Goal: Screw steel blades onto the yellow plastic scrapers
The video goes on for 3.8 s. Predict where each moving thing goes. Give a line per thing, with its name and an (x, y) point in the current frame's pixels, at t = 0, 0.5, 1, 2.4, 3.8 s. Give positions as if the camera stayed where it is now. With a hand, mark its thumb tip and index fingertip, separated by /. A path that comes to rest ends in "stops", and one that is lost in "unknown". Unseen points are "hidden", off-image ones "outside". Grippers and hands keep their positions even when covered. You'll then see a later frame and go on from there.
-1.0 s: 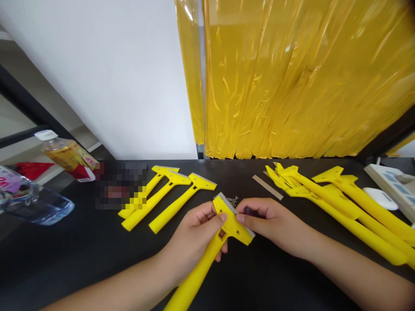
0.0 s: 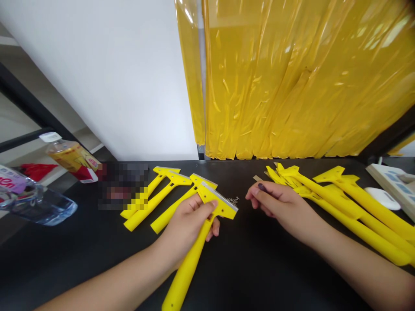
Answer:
yellow plastic scraper with steel blade: (205, 229) (207, 231) (208, 233) (207, 241) (204, 212)
small screwdriver with dark red handle: (262, 187) (249, 207) (253, 206) (250, 225) (261, 235)
left hand: (220, 200)/(218, 208) (222, 201)/(218, 210) (222, 204)/(219, 212) (222, 209)/(223, 217) (216, 205)/(217, 204)
right hand: (250, 191)/(247, 202) (245, 208)/(235, 203) (248, 207)/(244, 208) (243, 228)/(231, 214) (235, 232)/(219, 204)

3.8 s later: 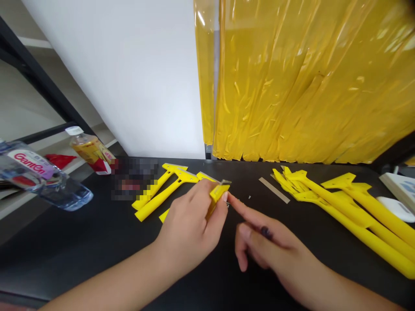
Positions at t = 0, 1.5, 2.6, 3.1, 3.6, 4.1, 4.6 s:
yellow plastic scraper with steel blade: (211, 207) (237, 256) (233, 258) (231, 260) (229, 257) (232, 257) (236, 245)
small screwdriver with dark red handle: (266, 232) (267, 212) (256, 219) (254, 222) (254, 221) (258, 219) (260, 212)
left hand: (223, 202)/(224, 201) (251, 233)/(250, 240) (209, 189)/(210, 183) unknown
right hand: (240, 228)/(225, 201) (243, 227)/(251, 232) (238, 230)/(252, 236) (237, 233)/(245, 239) (237, 232)/(244, 237) (239, 230)/(247, 236) (239, 220)/(246, 229)

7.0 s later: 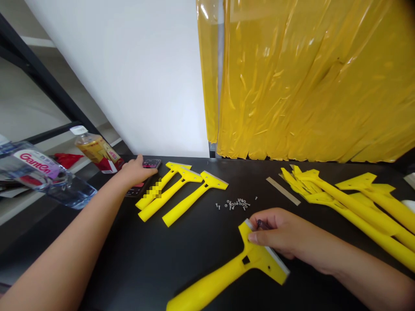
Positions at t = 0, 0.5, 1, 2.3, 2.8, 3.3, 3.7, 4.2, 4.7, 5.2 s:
yellow plastic scraper with steel blade: (237, 267) (238, 266) (238, 267) (239, 255) (242, 252) (241, 256) (239, 253) (239, 253) (239, 254) (238, 257)
small screwdriver with dark red handle: (262, 225) (263, 226) (263, 226) (268, 219) (271, 212) (269, 216) (270, 217) (270, 217) (272, 217) (295, 193)
right hand: (246, 237)/(251, 244) (245, 237)/(253, 245) (245, 237)/(252, 245) (246, 227)/(259, 230) (247, 220)/(256, 228) (245, 221)/(255, 231) (249, 234)/(257, 234) (248, 234)/(258, 235) (247, 230)/(258, 234) (290, 168)/(276, 184)

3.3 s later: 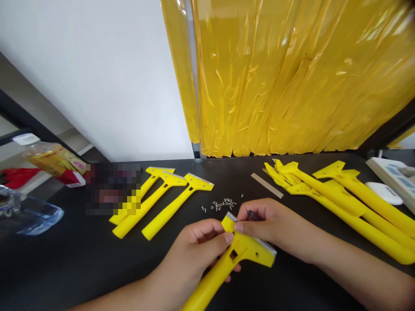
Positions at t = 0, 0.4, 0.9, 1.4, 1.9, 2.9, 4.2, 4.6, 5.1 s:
yellow plastic scraper with steel blade: (227, 263) (225, 261) (225, 261) (225, 262) (224, 265) (222, 263) (220, 263) (218, 265) (219, 261)
small screwdriver with dark red handle: (253, 216) (254, 217) (254, 217) (256, 217) (276, 190) (263, 179) (267, 215) stops
small silver screw: (242, 195) (242, 195) (242, 195) (242, 195) (242, 195) (242, 197) (227, 232) (228, 233) (225, 231)
left hand: (236, 232)/(235, 241) (232, 231)/(232, 238) (233, 231)/(235, 242) (237, 240)/(232, 244) (239, 246)/(234, 249) (237, 242)/(232, 247) (233, 239)/(230, 247) stops
right hand: (229, 225)/(241, 233) (234, 239)/(243, 236) (233, 239)/(244, 237) (232, 235)/(244, 236) (270, 165)/(259, 182) (261, 165)/(262, 178) (268, 202)/(264, 220) stops

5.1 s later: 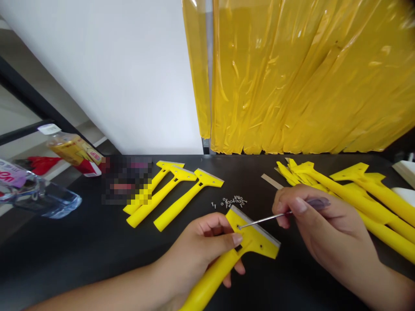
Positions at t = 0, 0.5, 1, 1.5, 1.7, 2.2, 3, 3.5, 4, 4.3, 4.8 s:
yellow plastic scraper with steel blade: (231, 257) (231, 255) (231, 254) (231, 254) (231, 254) (230, 260) (208, 205) (202, 203) stops
small screwdriver with dark red handle: (287, 213) (286, 212) (283, 212) (281, 213) (281, 213) (307, 262) (268, 224) (259, 214) (261, 216) (265, 214) (264, 214)
small silver screw: (239, 227) (238, 224) (237, 223) (237, 223) (237, 222) (239, 230) (217, 196) (216, 192) (215, 192) (217, 194) (216, 195)
left hand: (245, 236)/(239, 240) (245, 236)/(241, 236) (244, 233)/(240, 236) (244, 234)/(238, 237) (243, 232)/(237, 236) (249, 240)/(236, 239) (220, 205)/(212, 204) (215, 200)/(213, 205) (216, 202)/(213, 203) (217, 202)/(214, 204) (217, 206)/(213, 205)
right hand: (289, 201)/(283, 216) (289, 202)/(282, 215) (284, 203)/(279, 217) (282, 204)/(279, 220) (282, 205)/(280, 222) (286, 255)/(279, 267) (273, 233)/(272, 231) (263, 224)/(267, 236) (268, 223)/(265, 229) (270, 222)/(264, 221) (268, 224)/(267, 210)

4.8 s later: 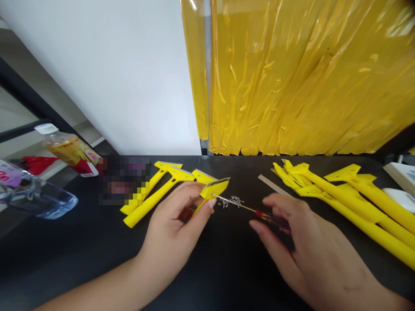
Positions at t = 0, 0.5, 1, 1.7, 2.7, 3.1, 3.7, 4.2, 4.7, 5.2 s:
yellow plastic scraper with steel blade: (201, 205) (201, 206) (192, 215) (202, 228) (200, 232) (209, 243) (212, 243) (211, 245) (211, 242) (203, 233)
small screwdriver with dark red handle: (259, 213) (259, 223) (265, 189) (262, 214) (252, 223) (269, 214) (263, 217) (262, 220) (266, 216) (269, 182)
small silver screw: (213, 195) (213, 194) (191, 183) (199, 199) (197, 202) (202, 214) (206, 212) (207, 212) (209, 211) (203, 203)
left hand: (214, 205)/(210, 204) (214, 203)/(211, 202) (204, 185)/(204, 198) (221, 202)/(214, 227) (216, 202)/(215, 223) (222, 213)/(221, 239) (228, 216)/(227, 237) (230, 216)/(225, 237) (230, 214)/(233, 231) (222, 208)/(222, 221)
right hand: (262, 222)/(262, 210) (260, 231)/(261, 241) (267, 199)/(259, 192) (246, 211)/(270, 224) (254, 218)/(249, 220) (245, 210)/(253, 221) (246, 212)/(250, 223) (251, 210)/(253, 228) (245, 218)/(250, 227) (265, 185)/(263, 185)

